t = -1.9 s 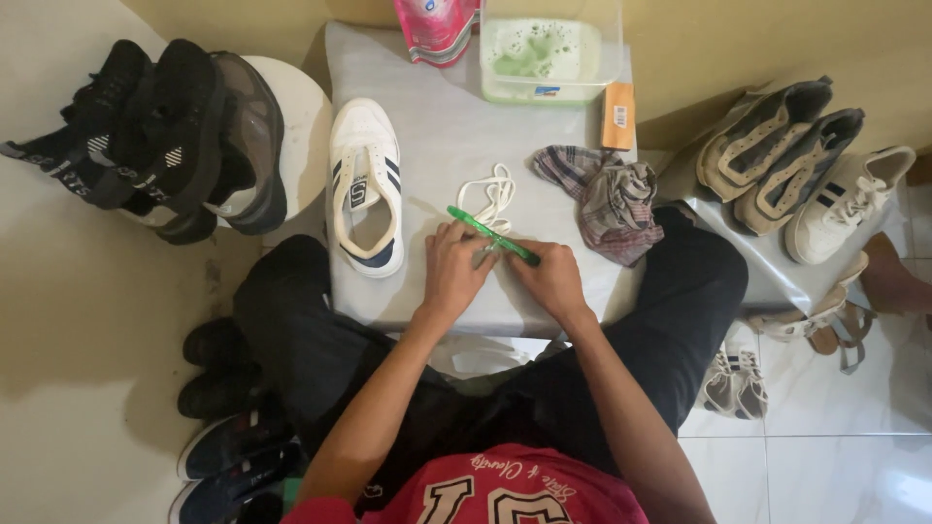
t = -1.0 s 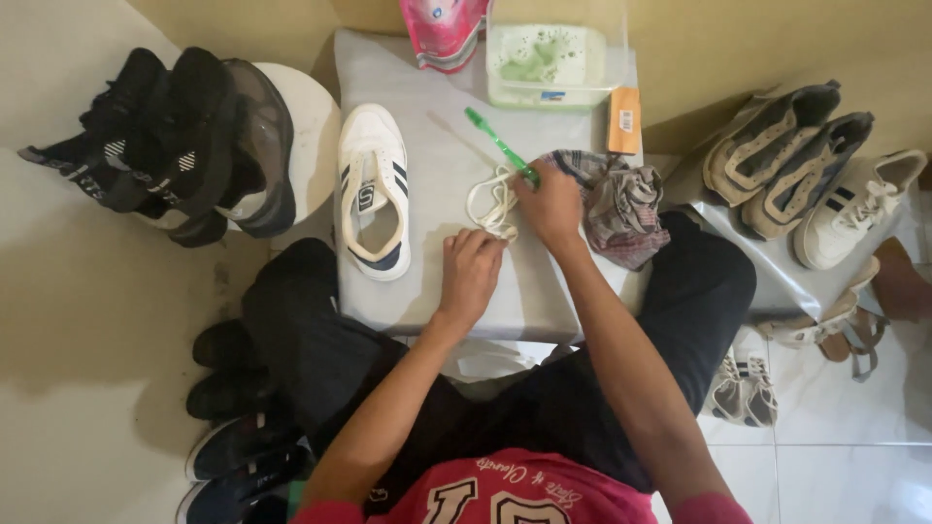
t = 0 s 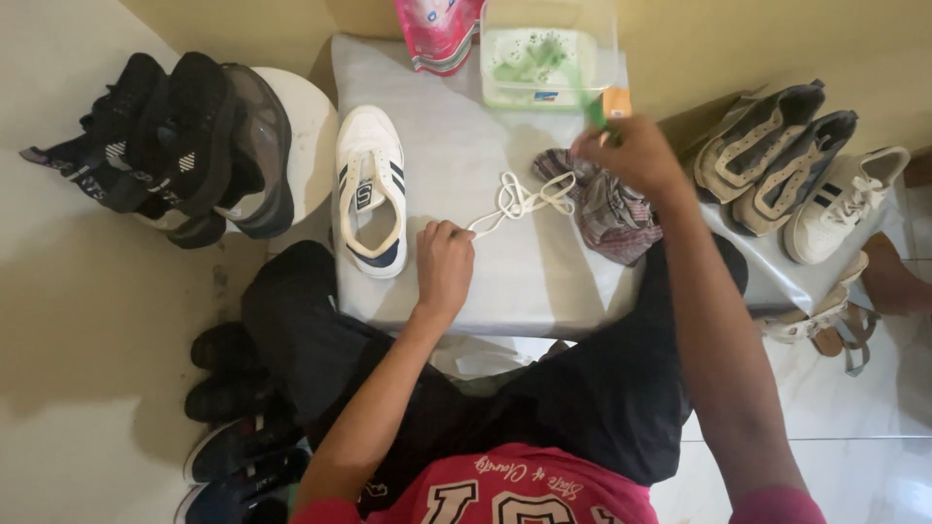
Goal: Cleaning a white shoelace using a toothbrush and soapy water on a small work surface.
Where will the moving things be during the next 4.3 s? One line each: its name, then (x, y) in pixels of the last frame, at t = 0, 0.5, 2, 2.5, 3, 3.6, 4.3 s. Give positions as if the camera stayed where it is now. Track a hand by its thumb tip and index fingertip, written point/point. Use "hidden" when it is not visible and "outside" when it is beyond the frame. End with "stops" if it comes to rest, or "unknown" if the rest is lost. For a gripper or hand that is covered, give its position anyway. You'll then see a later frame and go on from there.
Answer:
green toothbrush: (590, 99) (560, 140) outside outside outside outside (497, 147)
white shoelace: (520, 199) (516, 200) (553, 133) (565, 60) (571, 64) (554, 128) (508, 196)
right hand: (581, 147)/(587, 146) (569, 181)/(588, 180) outside outside outside outside (522, 176)/(533, 182)

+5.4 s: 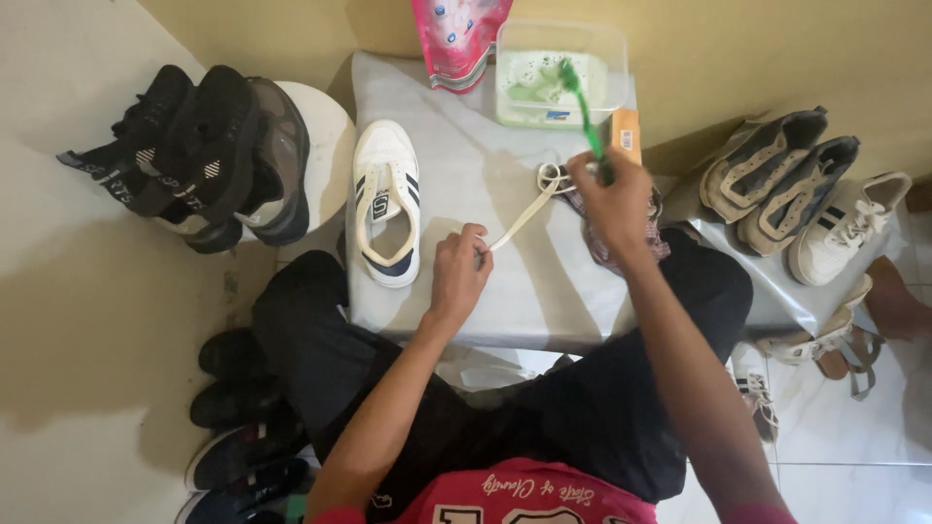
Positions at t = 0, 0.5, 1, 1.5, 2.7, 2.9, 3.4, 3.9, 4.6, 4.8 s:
green toothbrush: (585, 119) (720, 49) (545, 156) (486, 217) (533, 228) (539, 228) (571, 232) (567, 215) (528, 260) (511, 274)
white shoelace: (534, 204) (548, 190) (531, 205) (534, 196) (530, 201) (529, 204) (528, 206) (520, 210) stops
left hand: (485, 257)/(485, 237) (484, 257)/(487, 240) (485, 255)/(484, 237) (485, 259)/(484, 239) (498, 256)/(493, 248) (491, 255)/(495, 247) (485, 258)/(489, 247) (477, 265)/(478, 256) (477, 270)/(472, 271) (475, 269)/(471, 271)
right hand: (572, 162)/(583, 174) (660, 78)/(663, 77) (538, 199)/(549, 197) (494, 246)/(504, 251) (527, 261)/(529, 257) (541, 254)/(533, 256) (590, 263)/(581, 263) (578, 249)/(573, 244) (558, 277)/(551, 275) (550, 280)/(546, 278)

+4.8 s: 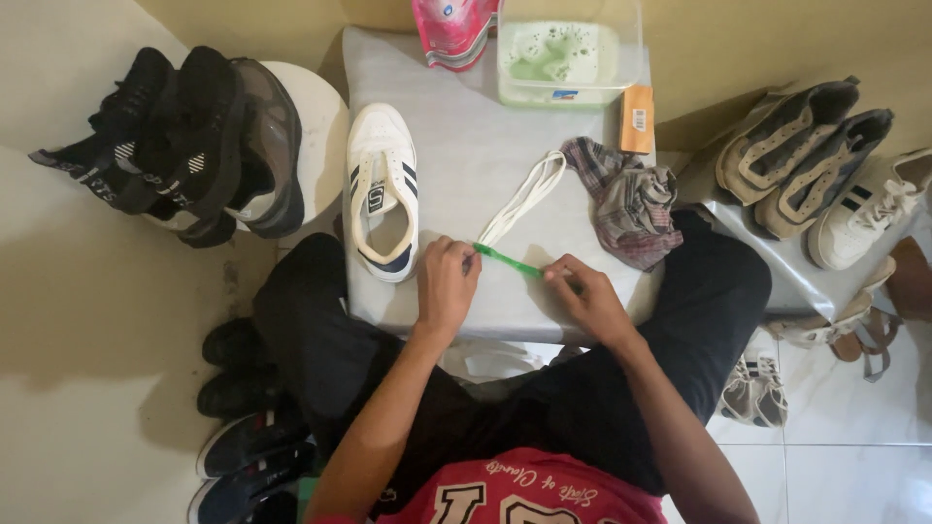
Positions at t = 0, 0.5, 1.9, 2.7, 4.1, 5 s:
green toothbrush: (514, 263) (531, 233) (556, 238) (541, 245) (532, 239) (528, 248)
white shoelace: (524, 198) (524, 198) (518, 201) (516, 208) (504, 205) (508, 197)
right hand: (554, 270)/(551, 268) (554, 254)/(555, 255) (587, 261)/(590, 257) (573, 255)/(579, 254) (565, 248)/(570, 242) (558, 261)/(563, 260)

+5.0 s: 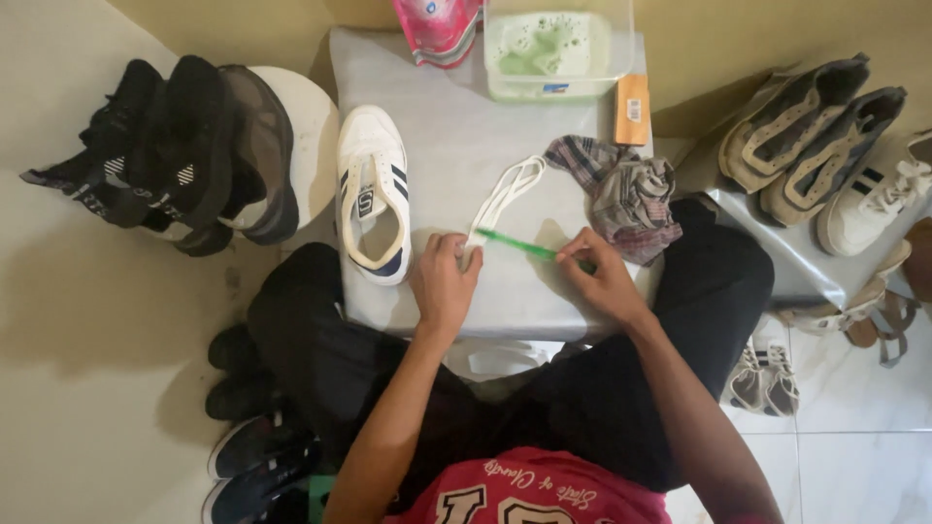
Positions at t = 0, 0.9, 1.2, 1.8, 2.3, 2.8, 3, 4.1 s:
green toothbrush: (524, 247) (534, 239) (544, 231) (570, 181) (499, 175) (519, 160) (513, 158) (527, 218)
right hand: (555, 261)/(560, 259) (567, 255)/(570, 250) (575, 248)/(583, 244) (593, 229)/(581, 211) (505, 206)/(528, 214) (526, 201)/(533, 205) (515, 200)/(528, 202) (565, 247)/(555, 243)

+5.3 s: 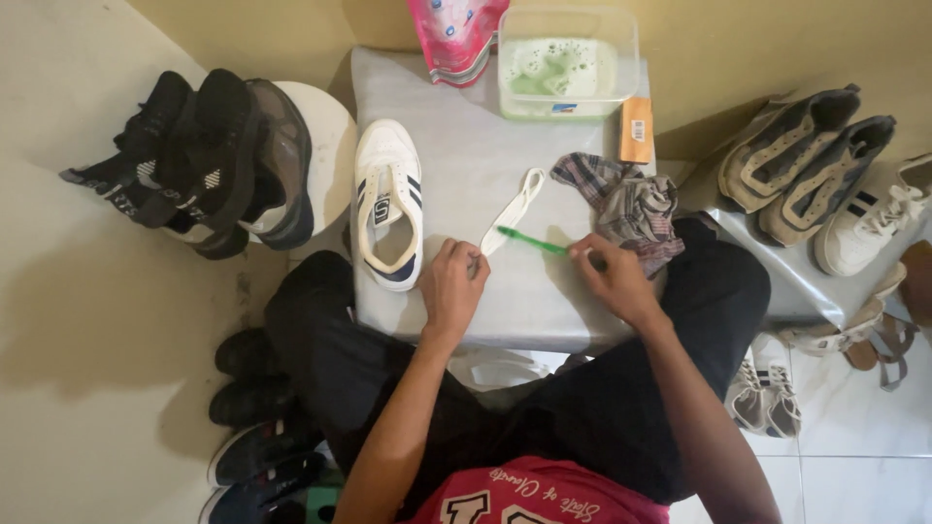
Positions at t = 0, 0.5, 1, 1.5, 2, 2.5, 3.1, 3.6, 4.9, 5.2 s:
green toothbrush: (540, 243) (569, 212) (571, 224) (526, 166) (542, 153) (528, 154) (529, 148) (541, 140) (554, 208) (560, 219)
right hand: (578, 247)/(578, 244) (593, 231)/(595, 232) (581, 240)/(600, 243) (532, 199)/(550, 199) (548, 191)/(550, 193) (536, 187)/(549, 183) (540, 185)/(550, 174) (547, 177)/(550, 182) (581, 234)/(583, 240) (588, 241)/(588, 251)

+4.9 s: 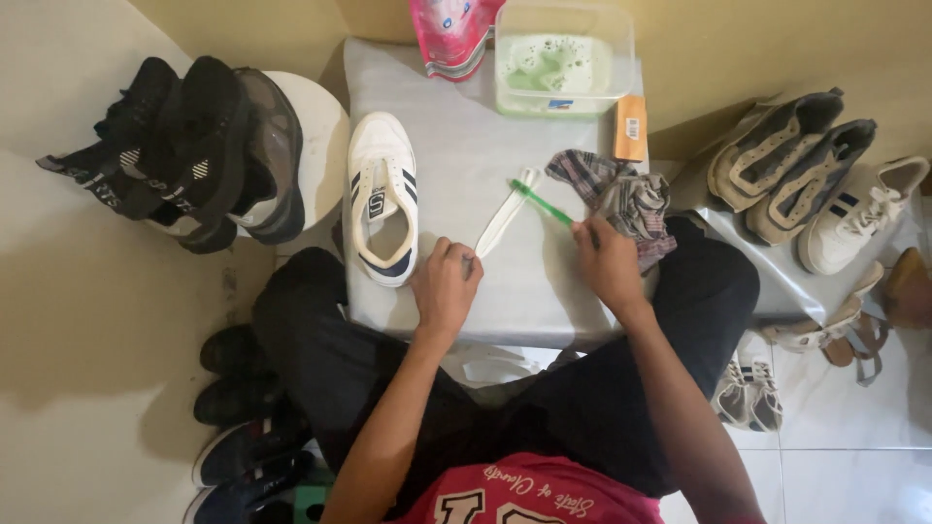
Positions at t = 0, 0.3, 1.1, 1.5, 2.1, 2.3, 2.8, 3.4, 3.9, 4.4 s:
green toothbrush: (548, 207) (553, 217) (556, 222) (538, 247) (534, 248) (550, 225) (547, 220) (545, 229) (570, 214) (567, 219)
left hand: (471, 261)/(467, 262) (469, 262)/(465, 262) (466, 262)/(462, 262) (465, 261)/(460, 262) (485, 245)/(477, 239) (483, 246)/(479, 245) stops
right hand: (573, 233)/(575, 239) (581, 240)/(580, 250) (581, 246)/(580, 262) (573, 257)/(573, 266) (575, 261)/(568, 270) (587, 244)/(579, 251) (583, 238)/(572, 246) (587, 239)/(578, 242) (597, 243)/(591, 245) (601, 243)/(594, 243)

